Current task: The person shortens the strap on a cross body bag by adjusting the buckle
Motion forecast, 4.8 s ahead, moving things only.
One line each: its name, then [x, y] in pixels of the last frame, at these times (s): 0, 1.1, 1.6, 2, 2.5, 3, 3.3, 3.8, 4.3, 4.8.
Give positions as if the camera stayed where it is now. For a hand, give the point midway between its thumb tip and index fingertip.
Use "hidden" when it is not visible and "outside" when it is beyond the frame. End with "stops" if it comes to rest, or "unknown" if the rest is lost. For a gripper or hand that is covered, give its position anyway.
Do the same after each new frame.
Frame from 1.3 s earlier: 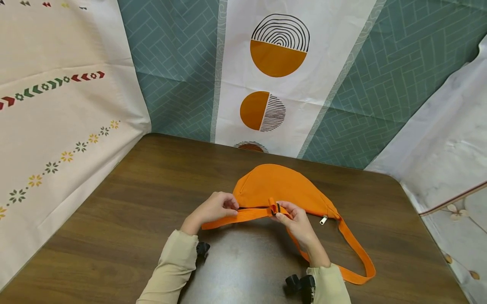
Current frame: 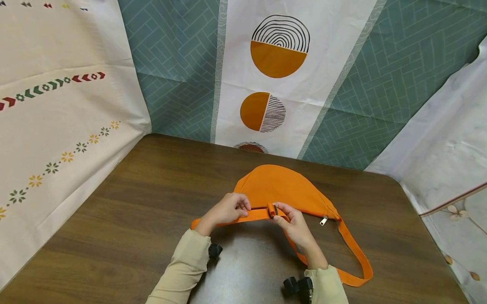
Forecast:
left hand: [247, 213] [250, 214] [265, 217] [266, 217] [264, 219] [265, 220] [268, 220] [265, 216] [264, 216] [267, 220]

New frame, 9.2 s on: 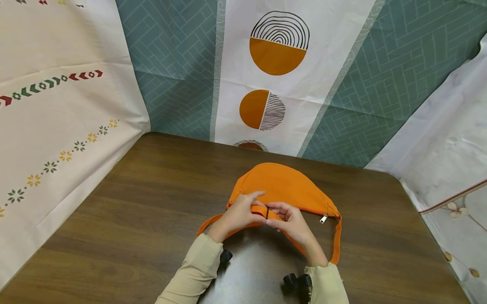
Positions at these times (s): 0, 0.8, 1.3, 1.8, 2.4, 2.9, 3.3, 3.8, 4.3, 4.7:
left hand: [266, 208] [257, 201] [256, 211] [250, 211] [233, 206] [233, 208] [252, 215] [263, 216] [259, 214] [249, 210]
right hand: [264, 214] [265, 214] [265, 211] [269, 209] [274, 209] [274, 211] [269, 212] [269, 212] [270, 213] [275, 214]

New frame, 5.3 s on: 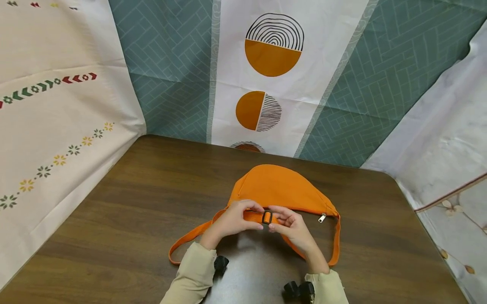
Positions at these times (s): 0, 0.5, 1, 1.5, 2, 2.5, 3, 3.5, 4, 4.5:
right hand: [267, 218] [270, 222] [269, 222] [271, 222] [269, 222] [275, 224] stops

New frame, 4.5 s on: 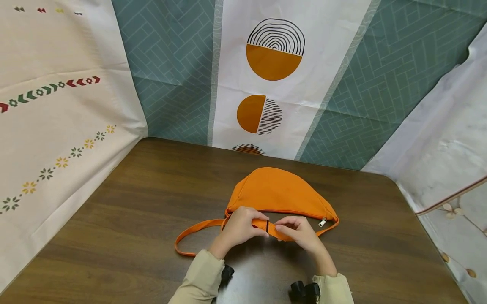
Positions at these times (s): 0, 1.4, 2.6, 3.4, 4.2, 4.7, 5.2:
left hand: [267, 228] [269, 226] [265, 229] [262, 223] [257, 221] [251, 221] [241, 219]
right hand: [274, 228] [272, 226] [265, 227] [264, 227] [270, 222] stops

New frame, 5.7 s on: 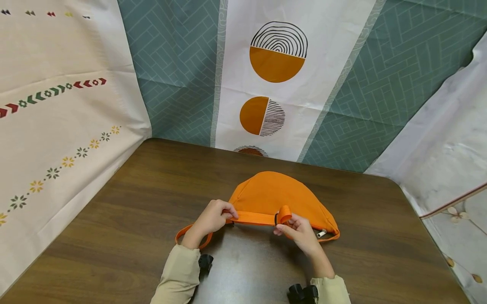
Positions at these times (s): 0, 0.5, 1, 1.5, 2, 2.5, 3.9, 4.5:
left hand: [232, 218] [234, 214] [261, 219] [266, 223] [261, 221] [241, 216] [273, 228] [271, 228]

